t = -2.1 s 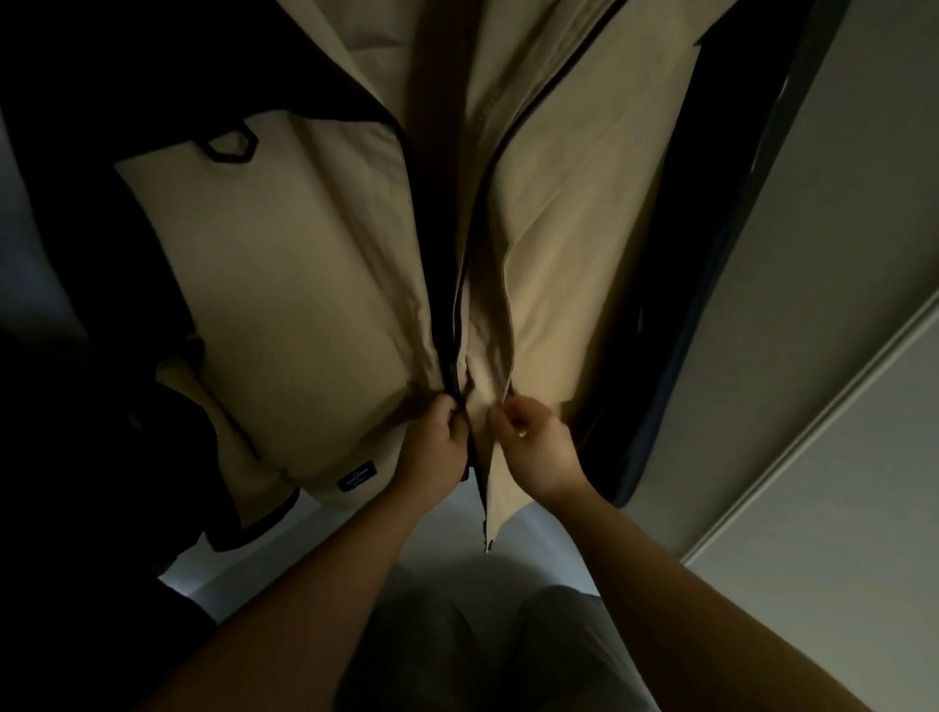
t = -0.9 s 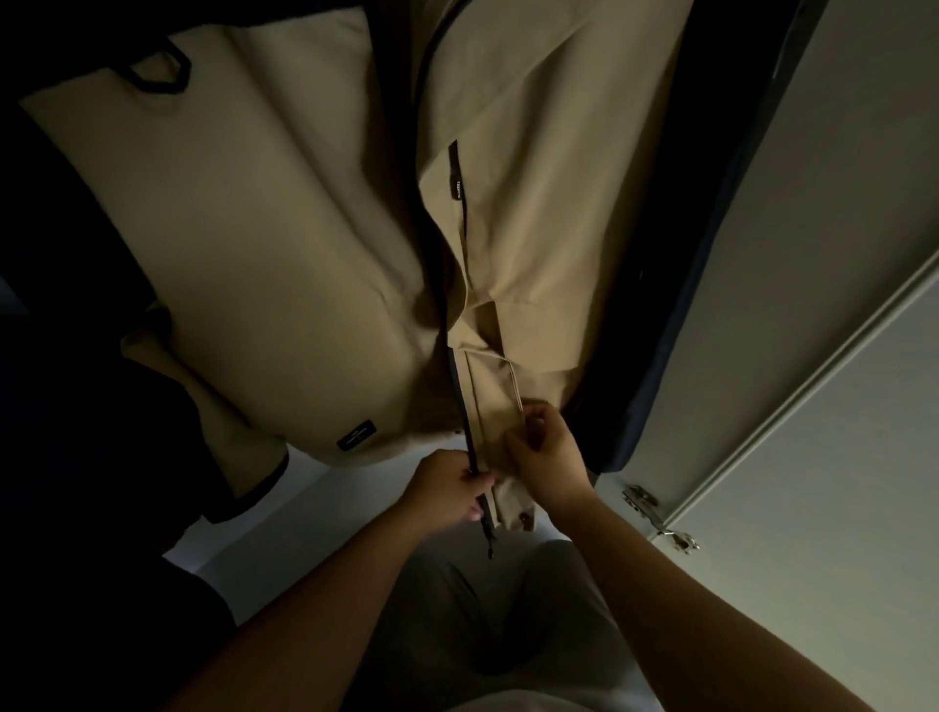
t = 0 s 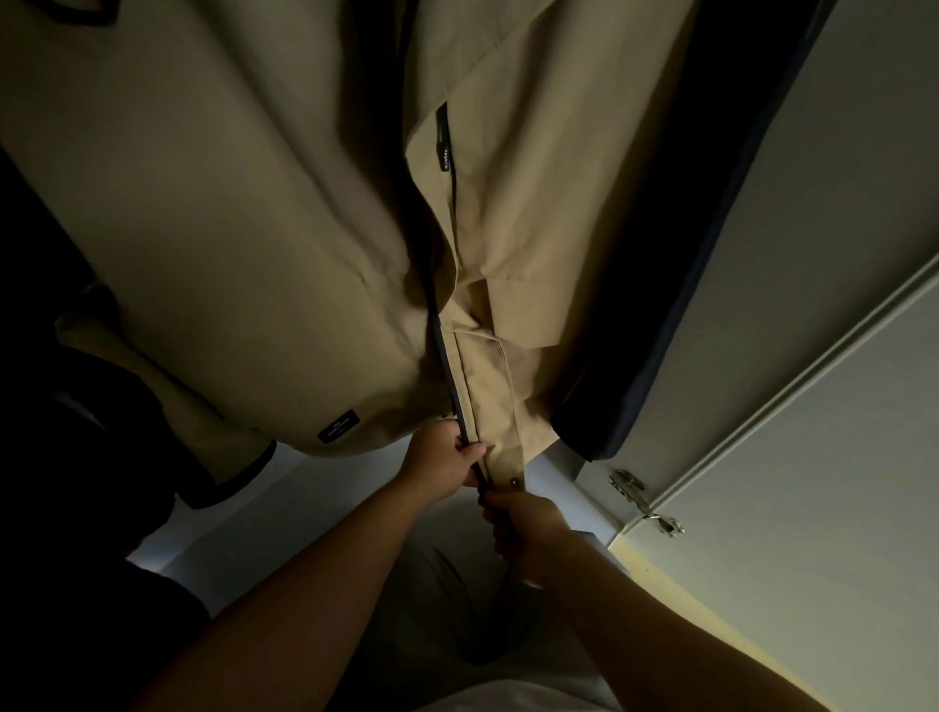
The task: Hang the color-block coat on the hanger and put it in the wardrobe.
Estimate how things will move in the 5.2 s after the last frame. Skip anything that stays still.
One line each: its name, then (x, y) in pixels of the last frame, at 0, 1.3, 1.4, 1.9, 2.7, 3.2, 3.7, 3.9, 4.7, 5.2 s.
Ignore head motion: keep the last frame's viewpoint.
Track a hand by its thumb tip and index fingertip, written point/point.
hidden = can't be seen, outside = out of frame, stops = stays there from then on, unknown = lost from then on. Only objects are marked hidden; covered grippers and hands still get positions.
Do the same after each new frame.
tan and black color-block coat: (403, 139) (411, 176) (406, 177) (399, 183) (399, 190) stops
left hand: (482, 446)/(479, 445) (435, 467)/(439, 475) (431, 476)/(437, 482) (456, 495)/(455, 491) (467, 462)/(472, 469) (468, 465)/(472, 469) (468, 463)/(473, 466) (466, 464)/(472, 470) (458, 462)/(460, 465) (462, 467)/(457, 479)
right hand: (485, 503)/(483, 504) (497, 487)/(482, 499) (495, 487)/(482, 501) (495, 490)/(487, 505) (491, 491)/(482, 501) (490, 484)/(483, 496) (488, 482)/(482, 495) (485, 482)/(480, 495) (480, 477)/(473, 490) (479, 477)/(474, 490)

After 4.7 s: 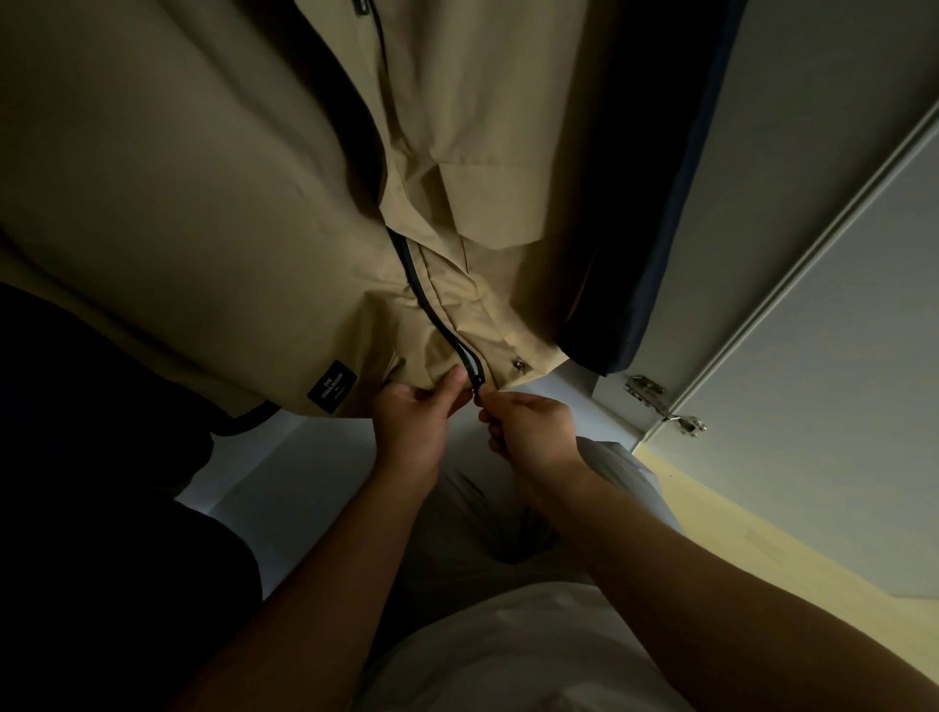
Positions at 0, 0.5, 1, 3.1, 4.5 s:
tan and black color-block coat: (352, 76) (353, 77) (352, 82) (358, 89) (341, 16)
left hand: (458, 374)/(461, 378) (464, 380)/(461, 393) (463, 415)/(450, 425) (447, 414)/(429, 422) (428, 250)/(401, 280)
right hand: (482, 387)/(477, 400) (481, 387)/(478, 401) (473, 414)/(472, 424) (443, 330)/(443, 350) (412, 176)/(408, 229)

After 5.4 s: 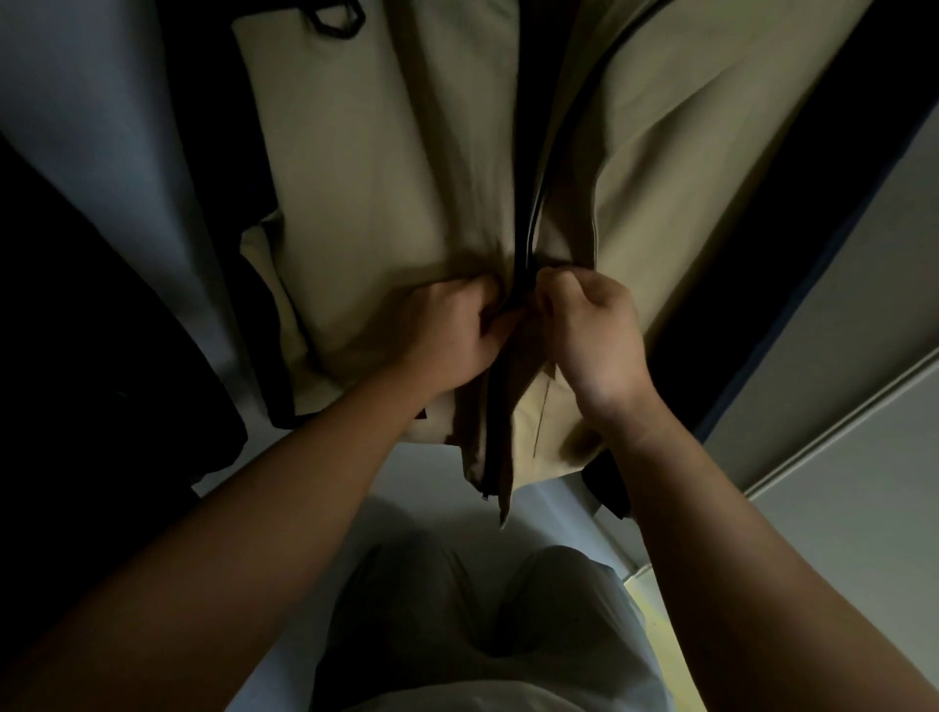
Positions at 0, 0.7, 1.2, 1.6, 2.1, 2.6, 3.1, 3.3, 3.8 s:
tan and black color-block coat: (521, 183) (528, 197) (525, 200) (516, 199) (520, 203) (522, 205) (526, 185) (530, 184) (520, 155)
left hand: (518, 311)/(494, 320) (539, 239)/(509, 195) (509, 195)/(499, 170) (484, 159)/(443, 118) (451, 159)/(443, 156) (506, 297)/(498, 292) (515, 245)/(501, 243) (518, 221)/(491, 250) (524, 131)/(497, 164)
right hand: (545, 267)/(525, 305) (537, 264)/(510, 298) (532, 266)/(511, 310) (512, 282)/(496, 334) (512, 283)/(496, 297) (517, 258)/(491, 309) (537, 190)/(520, 248) (560, 91)/(526, 136) outside/(606, 1)

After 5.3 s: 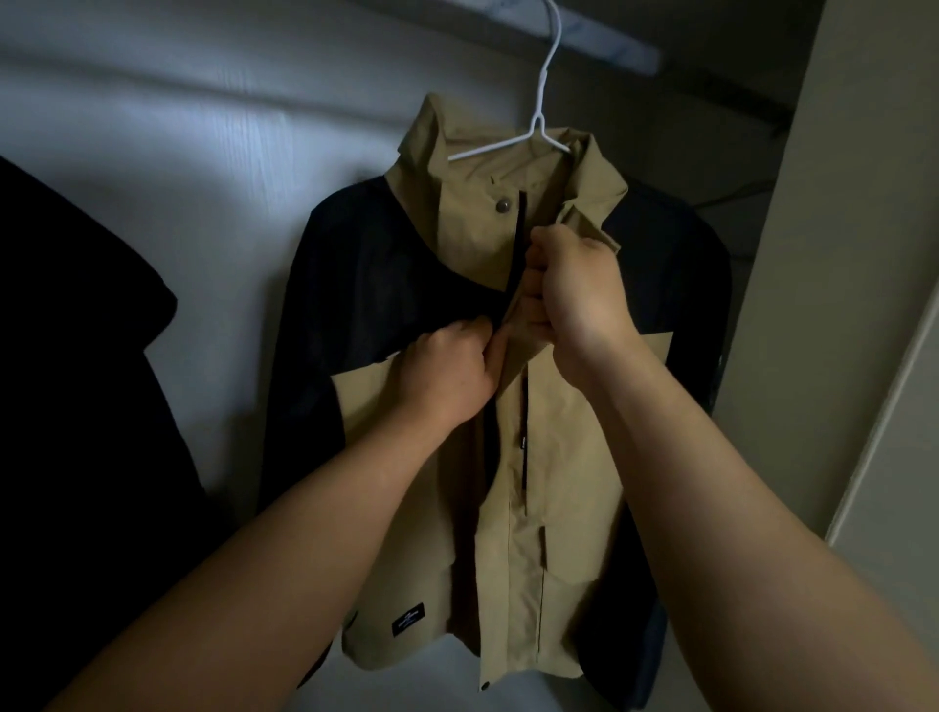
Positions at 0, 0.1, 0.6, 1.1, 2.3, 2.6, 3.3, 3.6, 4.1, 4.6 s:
tan and black color-block coat: (499, 418) (500, 418) (507, 409) (506, 408) (499, 402) (496, 392) (498, 400) (496, 404) (488, 403) (485, 401)
left hand: (504, 327)/(479, 350) (503, 326)/(478, 353) (509, 256)/(498, 262) (496, 209)/(479, 204) (492, 197)/(492, 190) (511, 255)/(479, 182) (495, 613)/(476, 609) (477, 610)/(467, 624) (483, 618)/(467, 606) (467, 624)/(460, 610)
right hand: (534, 234)/(530, 252) (548, 195)/(543, 216) (552, 242)/(536, 295) (558, 233)/(578, 199) (521, 209)/(530, 177) (520, 290)/(556, 260) (497, 660)/(508, 669) (487, 680)/(487, 672) (468, 667)/(462, 665) (462, 678)/(456, 678)

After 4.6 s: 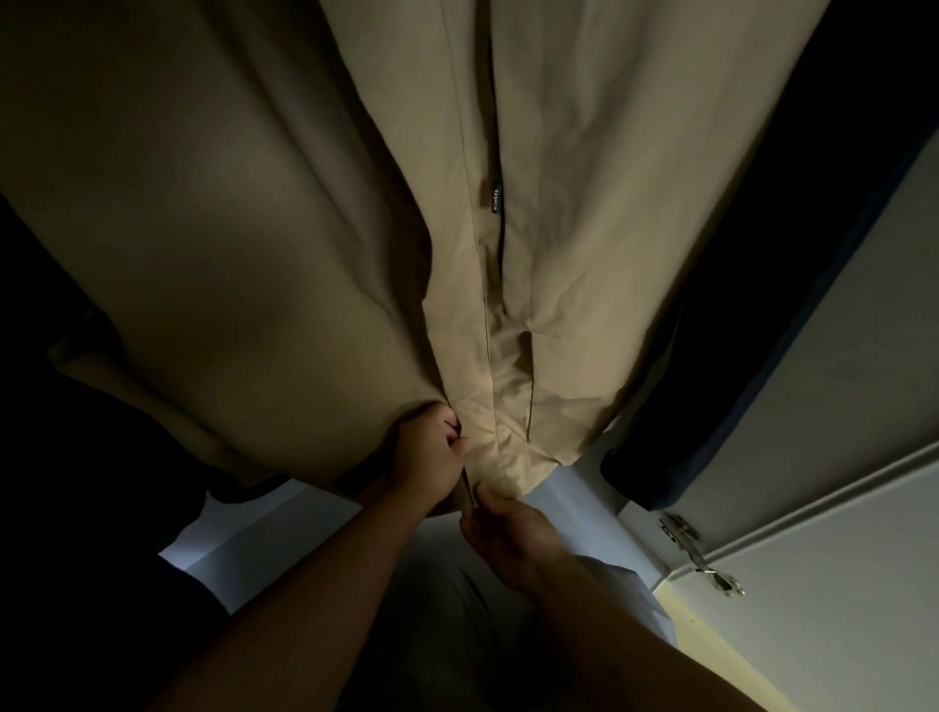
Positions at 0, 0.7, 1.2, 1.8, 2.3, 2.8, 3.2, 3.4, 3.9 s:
tan and black color-block coat: (455, 154) (457, 155) (482, 124) (468, 137) (433, 135) (447, 130) (454, 130) (442, 104) (408, 79)
left hand: (470, 442)/(460, 432) (471, 440)/(461, 438) (458, 268)/(453, 263) unknown
right hand: (472, 497)/(466, 490) (482, 488)/(482, 523) (589, 122)/(568, 143) unknown

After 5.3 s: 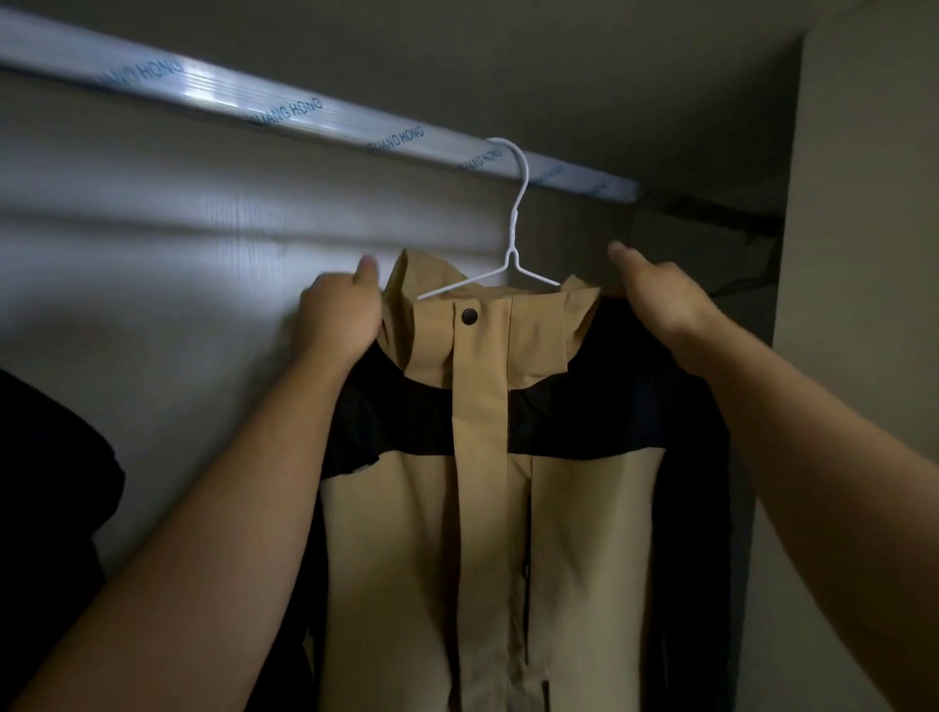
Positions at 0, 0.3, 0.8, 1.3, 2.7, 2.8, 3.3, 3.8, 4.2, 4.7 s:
tan and black color-block coat: (491, 521) (478, 526) (493, 527) (498, 515) (478, 539) (472, 541) (477, 558) (460, 541) (427, 564) (271, 633)
white wire hanger: (512, 255) (512, 255) (512, 255) (512, 255) (512, 255) (512, 255) (512, 255) (503, 257) (454, 252) (276, 237)
left hand: (369, 253)/(371, 304) (436, 284)/(426, 287) (391, 276)/(403, 279) (406, 278)/(428, 255) (369, 255)/(383, 264) (388, 234)/(390, 250) (317, 310)/(321, 347) (304, 312)/(303, 339) (321, 305)/(324, 321) (138, 294)/(159, 312)
right hand: (609, 242)/(600, 289) (557, 284)/(579, 291) (594, 247)/(604, 250) (586, 244)/(599, 241) (638, 250)/(621, 255) (617, 228)/(622, 237) (673, 310)/(667, 337) (647, 330)/(654, 358) (612, 333)/(626, 353) (437, 352)/(492, 376)

